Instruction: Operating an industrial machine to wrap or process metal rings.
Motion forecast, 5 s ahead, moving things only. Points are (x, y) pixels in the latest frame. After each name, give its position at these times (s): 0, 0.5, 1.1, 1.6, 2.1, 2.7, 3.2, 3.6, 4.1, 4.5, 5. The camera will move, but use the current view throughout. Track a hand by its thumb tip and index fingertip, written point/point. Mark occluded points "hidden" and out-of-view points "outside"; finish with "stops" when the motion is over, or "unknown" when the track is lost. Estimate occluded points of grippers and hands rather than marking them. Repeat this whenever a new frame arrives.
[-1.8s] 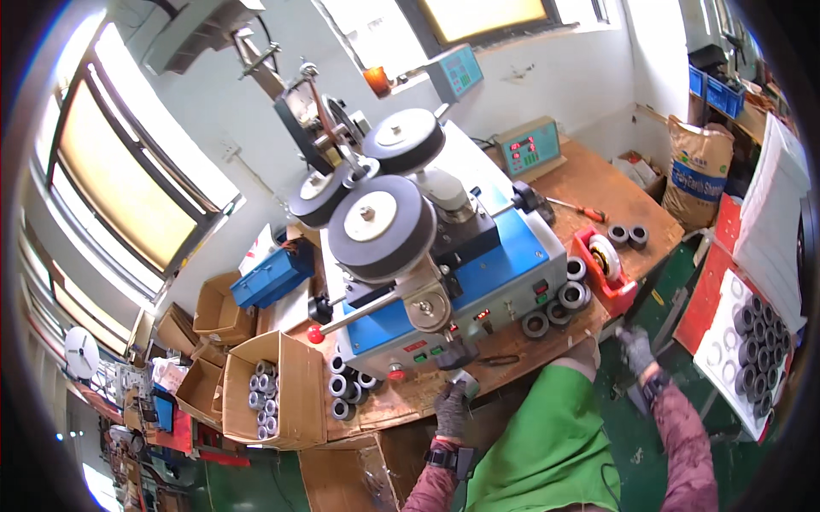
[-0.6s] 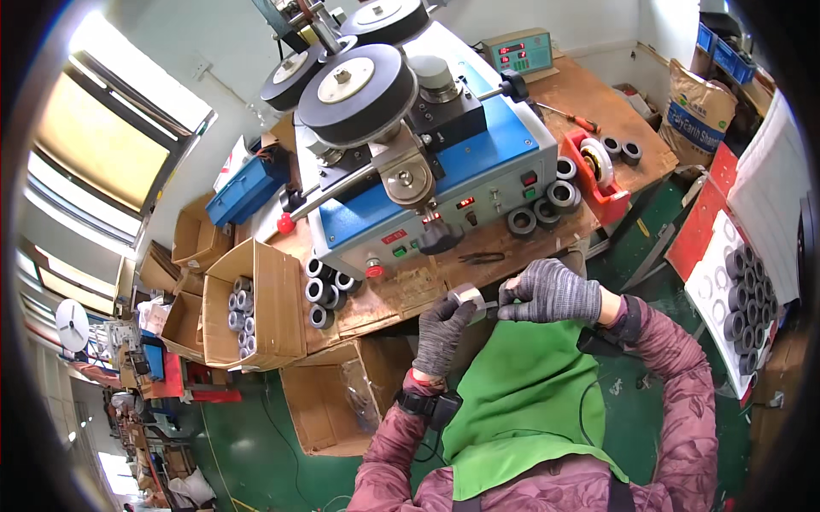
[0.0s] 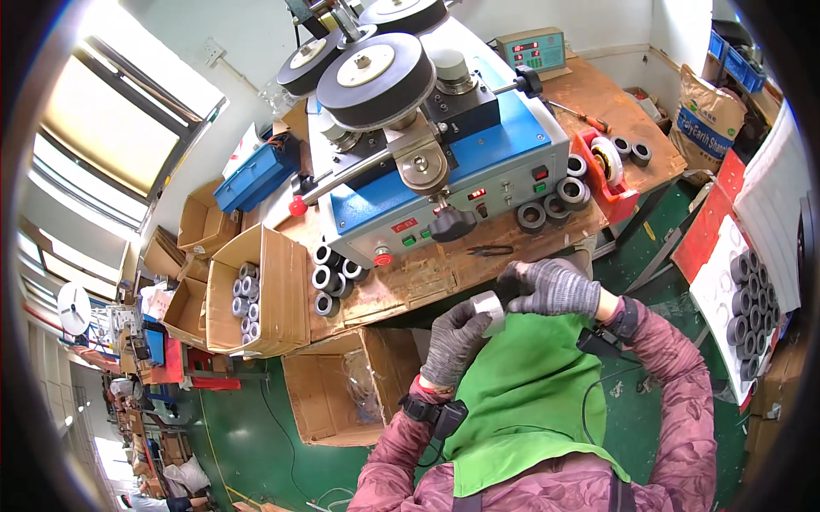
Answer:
tape-wrapped metal ring: (488, 311) (509, 307) (512, 290) (520, 281) (520, 279) (491, 291) (489, 300) (481, 303) (486, 308) (497, 301) (467, 327)
left hand: (487, 317)/(488, 309) (490, 318)/(484, 311) (507, 326)/(495, 300) (521, 307)/(498, 271) (510, 307)/(493, 272) (499, 304)/(485, 284) (498, 309)/(487, 290) (492, 316)/(483, 299) (496, 319)/(487, 302) (505, 316)/(493, 294) (481, 338)/(468, 314)
right hand: (515, 309)/(511, 281) (500, 311)/(498, 294) (514, 293)/(516, 276) (528, 285)/(518, 272) (524, 283)/(517, 275) (621, 201)/(626, 190) (617, 185)/(627, 176) (616, 192)/(631, 195) (607, 210)/(609, 205) (593, 268)/(599, 257) (483, 323)/(488, 300)

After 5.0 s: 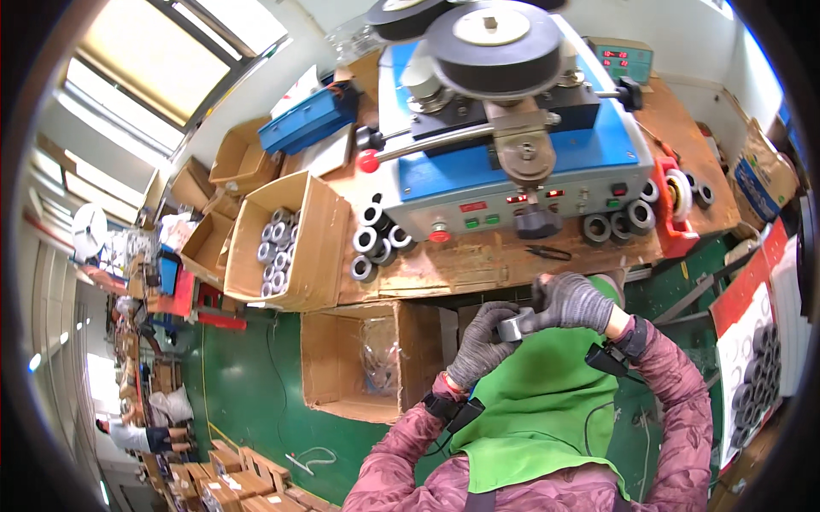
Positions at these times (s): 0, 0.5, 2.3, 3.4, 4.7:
tape-wrapped metal ring: (515, 326) (410, 295) hidden hidden hidden
left hand: (526, 341)/(519, 314) (402, 306)/(414, 284) (320, 258)/(299, 248) (298, 251)/(284, 244) (307, 272)/(288, 259)
right hand: (533, 327)/(541, 304) (530, 316)/(536, 308) (518, 318)/(519, 310) (552, 474)/(546, 461) (660, 39)/(643, 35)

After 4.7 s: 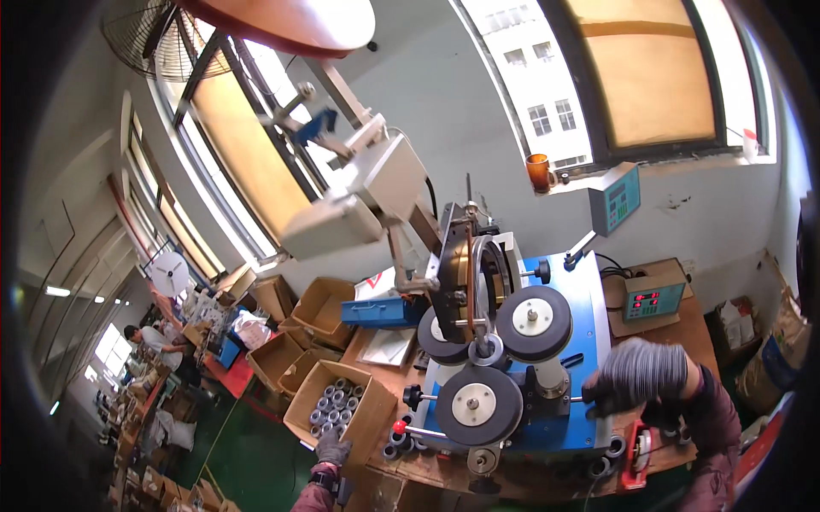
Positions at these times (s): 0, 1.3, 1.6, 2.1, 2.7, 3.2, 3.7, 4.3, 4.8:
left hand: (352, 441)/(342, 427) (477, 252)/(472, 260) (475, 249)/(469, 259) (471, 249)/(465, 257) (471, 247)/(468, 251) (474, 246)/(471, 248) (473, 248)/(469, 254) (470, 249)/(466, 247) (479, 249)/(466, 256)
right hand: (598, 414)/(595, 399) (495, 207)/(494, 212) (489, 211)/(488, 216) (464, 209)/(479, 222) (469, 222)/(474, 212) (474, 227)/(472, 222) (476, 210)/(477, 203) (473, 232)/(471, 222) (497, 205)/(503, 196)

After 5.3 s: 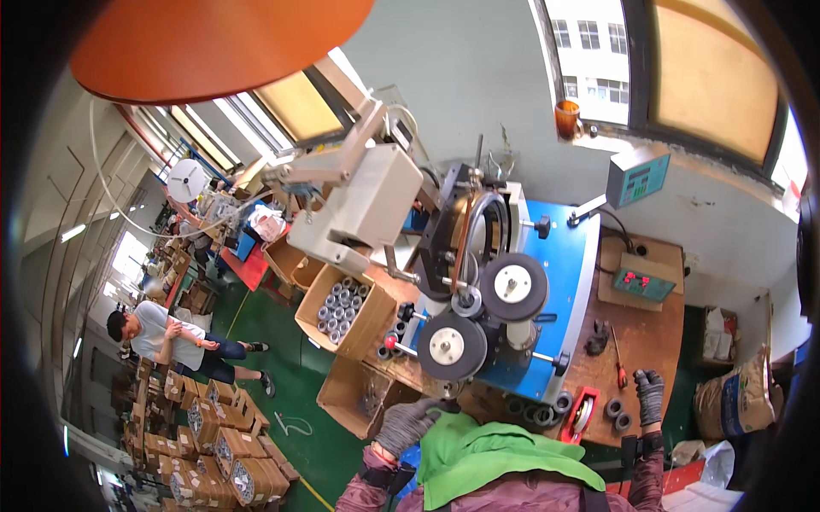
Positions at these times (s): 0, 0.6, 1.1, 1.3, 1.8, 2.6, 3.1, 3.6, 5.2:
left hand: (441, 416)/(440, 402) (418, 421)/(413, 414) (408, 438)/(406, 433) (408, 451)/(407, 452) (416, 444)/(416, 443) (415, 441)/(415, 443) (417, 432)/(418, 433) (420, 432)/(419, 435) (425, 427)/(426, 428)
right hand: (637, 371)/(636, 376) (578, 421)/(581, 425) (580, 436)/(583, 438) (585, 447)/(586, 451) (589, 467)/(585, 471) (586, 447)/(585, 451) (584, 442)/(584, 446) stops

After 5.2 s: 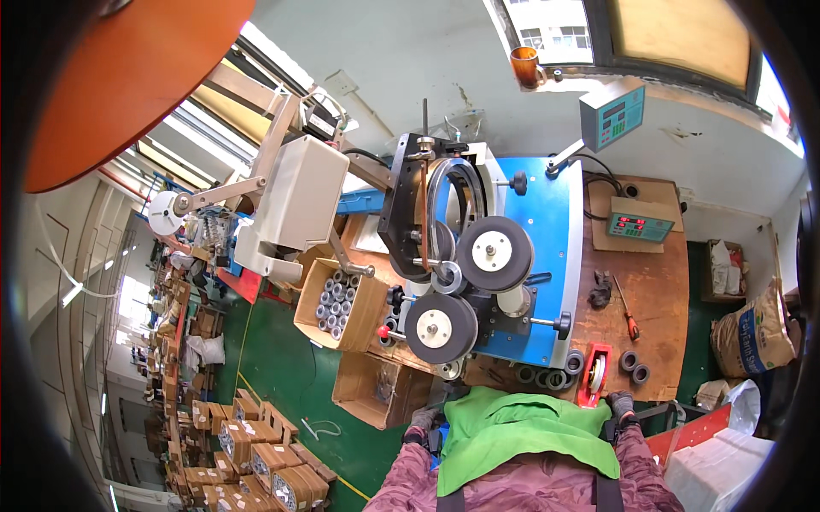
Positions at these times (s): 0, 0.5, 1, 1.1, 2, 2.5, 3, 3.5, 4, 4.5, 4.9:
left hand: (438, 408)/(440, 409) (430, 411)/(431, 410) (388, 352)/(388, 344) (409, 332)/(407, 318) (437, 223)/(427, 204) (439, 191)/(425, 180) (430, 184)/(420, 174) (422, 175)/(413, 177) stops
right hand: (606, 395)/(606, 398) (604, 397)/(607, 399) (640, 328)/(639, 332) (642, 299)/(639, 303) (574, 245)/(576, 243) (532, 215)/(536, 214) (503, 193)/(508, 189) (425, 140)/(445, 145) (413, 144)/(441, 144) stops

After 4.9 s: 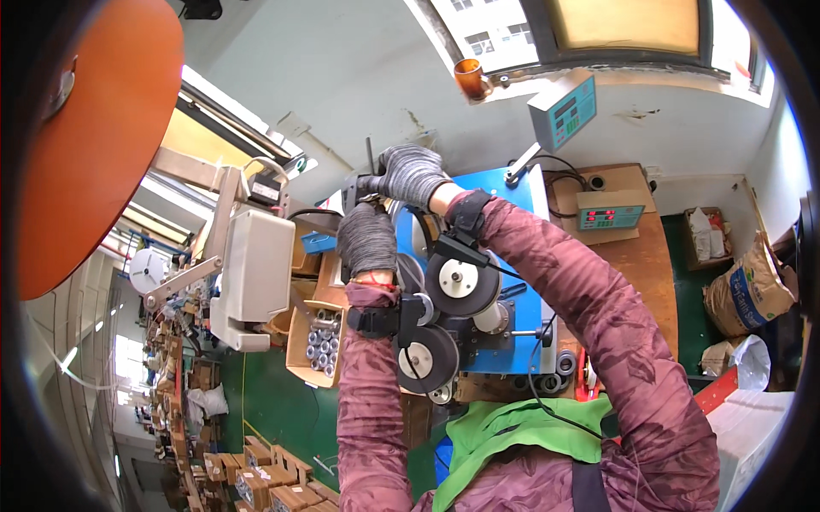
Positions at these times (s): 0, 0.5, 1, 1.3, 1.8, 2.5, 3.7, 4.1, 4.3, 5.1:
left hand: (378, 210)/(371, 214) (379, 213)/(376, 214) (383, 214)/(378, 215) (383, 211)/(378, 208) (387, 212)/(381, 211) (392, 202)/(388, 191) (370, 407)/(365, 393) (420, 383)/(409, 361) (431, 374)/(416, 351) (445, 362)/(427, 346)
right hand: (358, 187)/(391, 180) (361, 188)/(388, 186) (362, 185)/(391, 179) (360, 188)/(391, 181) (368, 182)/(389, 178) (384, 187)/(384, 178) (496, 228)/(499, 220) (595, 343)/(595, 339) (580, 398)/(581, 395) (532, 478)/(537, 476)

